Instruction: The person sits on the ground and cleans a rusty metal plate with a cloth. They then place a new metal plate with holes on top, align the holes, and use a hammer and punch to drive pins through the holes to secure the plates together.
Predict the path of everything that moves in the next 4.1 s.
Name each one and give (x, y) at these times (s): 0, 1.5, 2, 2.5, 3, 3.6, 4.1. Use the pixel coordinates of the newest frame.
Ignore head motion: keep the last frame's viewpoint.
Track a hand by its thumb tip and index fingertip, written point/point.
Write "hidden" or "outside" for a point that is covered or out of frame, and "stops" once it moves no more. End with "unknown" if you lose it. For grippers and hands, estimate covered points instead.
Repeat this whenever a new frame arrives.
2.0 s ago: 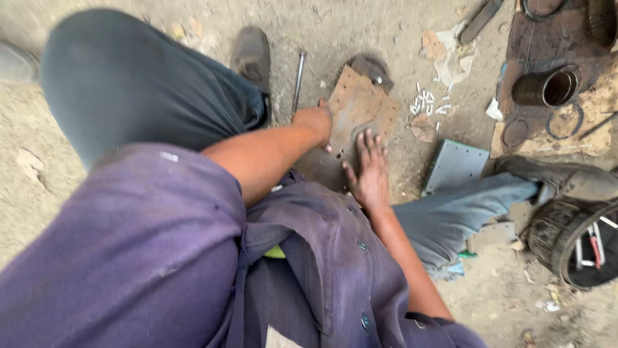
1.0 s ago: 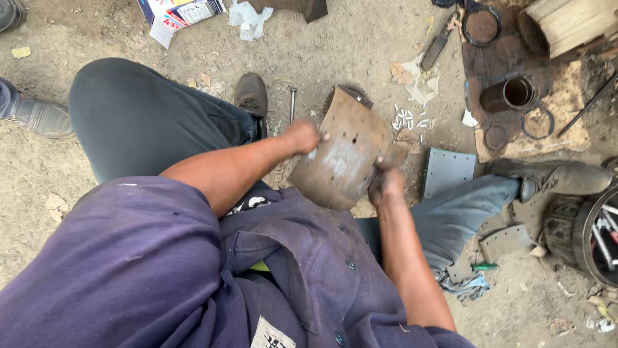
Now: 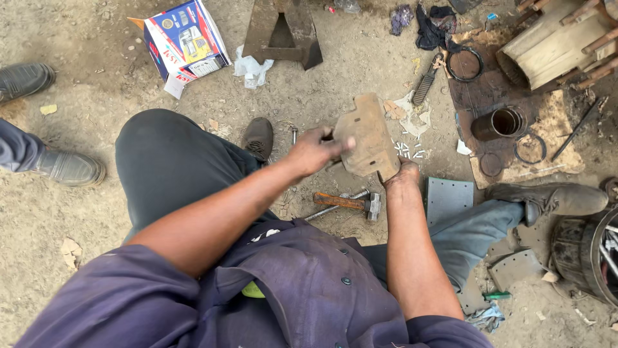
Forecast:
rusty curved metal plate (brake shoe): (365, 137) (337, 108) (342, 114) (340, 122) (330, 116) (328, 113) (324, 110)
gray-brown sanding cloth: hidden (379, 162) (381, 160) (415, 183) (368, 141) (367, 136) (339, 137)
left hand: (357, 148)/(344, 139) (307, 54)/(285, 73) (309, 74)/(295, 94) (312, 87)/(290, 102) (317, 84)/(292, 97) (315, 81)/(293, 92) (310, 83)/(293, 95)
right hand: (398, 155)/(386, 147) (358, 150)/(355, 148) (365, 148)/(361, 148) (403, 180)/(411, 179) (372, 147)/(375, 138) (368, 141)/(362, 137) (343, 147)/(338, 143)

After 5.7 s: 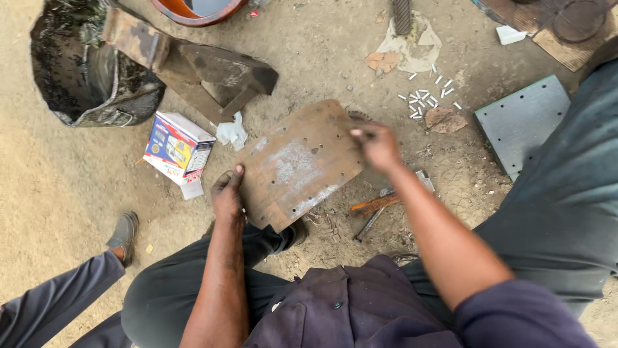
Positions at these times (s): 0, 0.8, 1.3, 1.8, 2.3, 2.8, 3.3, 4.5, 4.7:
rusty curved metal plate (brake shoe): (297, 164) (304, 168) (301, 170) (303, 157) (298, 154) (285, 155) (285, 149) (290, 145) (289, 145)
gray-brown sanding cloth: (357, 126) (286, 172) (283, 165) (271, 178) (276, 166) (286, 127) (293, 124) (288, 153) (316, 148)
left hand: (238, 168)/(243, 177) (242, 168)/(250, 174) (242, 170)/(253, 182) (225, 162)/(254, 173) (230, 150)/(265, 164) (232, 140)/(243, 137) (235, 134)/(238, 129) (261, 138)/(270, 148) (260, 139)/(269, 152)
right hand: (351, 141)/(341, 143) (297, 177)/(289, 167) (304, 146)/(291, 138) (279, 184)/(266, 161) (280, 168)/(268, 143) (273, 132)/(266, 110) (273, 122)/(273, 100) (290, 163)/(283, 133) (312, 163)/(310, 136)

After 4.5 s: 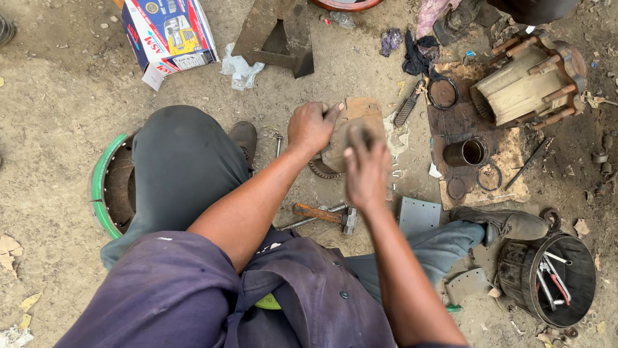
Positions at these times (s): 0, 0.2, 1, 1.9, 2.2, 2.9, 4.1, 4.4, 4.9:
rusty curved metal plate (brake shoe): (353, 133) (357, 134) (364, 139) (355, 131) (354, 129) (323, 154) (296, 156) (294, 151) (295, 160)
gray-brown sanding cloth: (354, 138) (378, 155) (343, 151) (363, 119) (366, 125) hidden hidden hidden hidden
left hand: (340, 107)/(331, 119) (345, 108)/(330, 121) (346, 104)/(329, 121) (340, 97)/(328, 121) (339, 99)/(325, 120) (296, 115)/(282, 127) (257, 105)/(254, 112) (255, 103)/(249, 111) (257, 111)/(254, 120)
right hand: (353, 146)/(361, 123) (371, 161)/(375, 143) (319, 201)/(351, 154) (358, 135)/(364, 111) (355, 133)/(370, 105) (347, 155)/(361, 131) (371, 141)/(365, 136) (365, 149)/(372, 132) (373, 139)/(367, 135)

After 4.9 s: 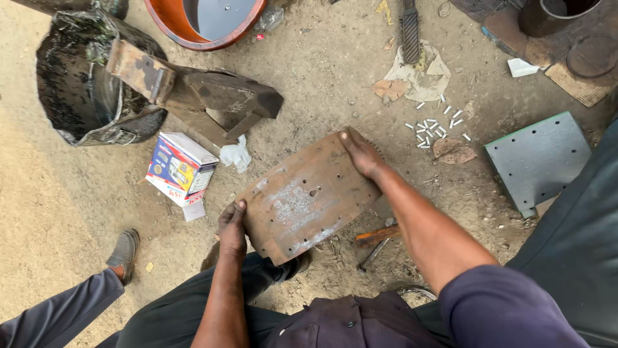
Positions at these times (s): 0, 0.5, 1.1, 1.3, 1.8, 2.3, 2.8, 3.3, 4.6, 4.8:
rusty curved metal plate (brake shoe): (305, 196) (301, 197) (302, 191) (300, 187) (304, 177) (308, 179) (307, 182) (310, 183) (364, 173) (370, 176)
left hand: (241, 200)/(247, 205) (240, 200)/(246, 202) (239, 195)/(246, 199) (238, 192)/(245, 194) (239, 188)/(244, 196) (241, 189)/(248, 192) (246, 191)/(252, 193) (253, 186)/(261, 191) (344, 191)/(341, 193) (348, 188)/(344, 186)
right hand: (332, 138)/(342, 122) (320, 154)/(336, 127) (327, 147)/(341, 125) (316, 165)/(335, 123) (341, 176)/(358, 141) (351, 175)/(372, 153) (301, 218)/(309, 170) (306, 189)/(307, 152) (391, 163)/(385, 166) (407, 160)/(402, 165)

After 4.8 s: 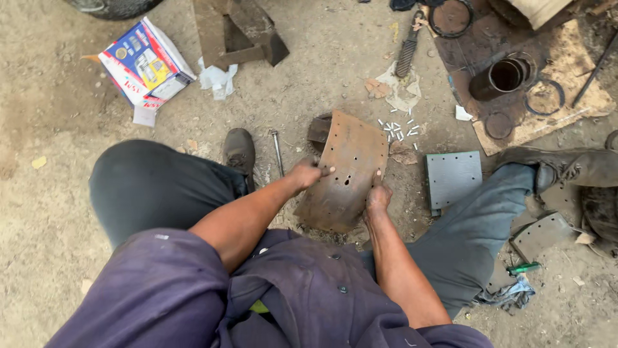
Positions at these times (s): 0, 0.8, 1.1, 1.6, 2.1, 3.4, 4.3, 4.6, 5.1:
rusty curved metal plate (brake shoe): (345, 171) (332, 177) (330, 176) (326, 177) (329, 179) (338, 201) (362, 201) (375, 172) (349, 169)
gray plate with holes and green edge: (454, 179) (454, 179) (454, 179) (455, 162) (381, 124) (354, 168) (370, 157) (380, 141) (356, 143)
left hand: (330, 171)/(319, 170) (314, 178)/(306, 173) (310, 180)/(305, 175) (306, 182)/(297, 172) (371, 192)/(364, 127) (326, 157)/(306, 147) (359, 146)/(349, 141) (379, 132)/(365, 119) (341, 133)/(337, 122)
right hand: (377, 171)/(368, 175) (378, 178)/(372, 180) (431, 194)/(418, 196) (438, 179)/(424, 181) (402, 158)/(402, 162) (377, 174)/(386, 162) (418, 167)/(407, 162) (436, 161)/(429, 151) (399, 152)/(394, 151)

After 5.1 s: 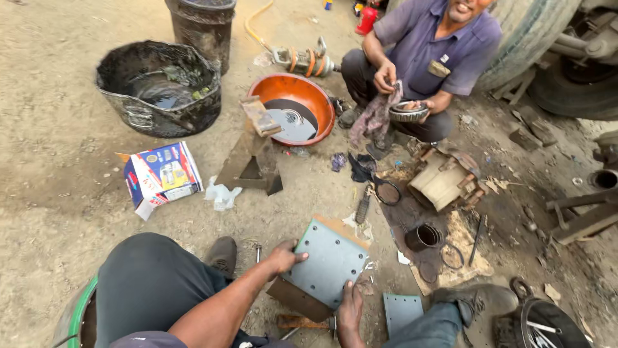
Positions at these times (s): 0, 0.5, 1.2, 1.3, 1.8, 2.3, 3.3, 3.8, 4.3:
rusty curved metal plate (brake shoe): (309, 292) (302, 294) (299, 309) (299, 310) (299, 311) (298, 310) (293, 310) stops
gray plate with holes and green edge: (326, 262) (316, 267) (313, 280) (313, 281) (314, 283) (314, 281) (309, 278) stops
left hand: (308, 256)/(304, 248) (306, 243)/(298, 239) (302, 244)/(295, 240) (302, 244)/(293, 238) (303, 247)/(297, 251) (303, 244)/(297, 255) (298, 240)/(288, 236) stops
right hand: (352, 284)/(346, 285) (337, 290)/(334, 289) (347, 277)/(354, 279) (349, 275)/(356, 274) (351, 279)/(353, 278) (350, 275)/(343, 280) (358, 290)/(349, 283) (331, 284)/(341, 283) (333, 286)/(340, 283)

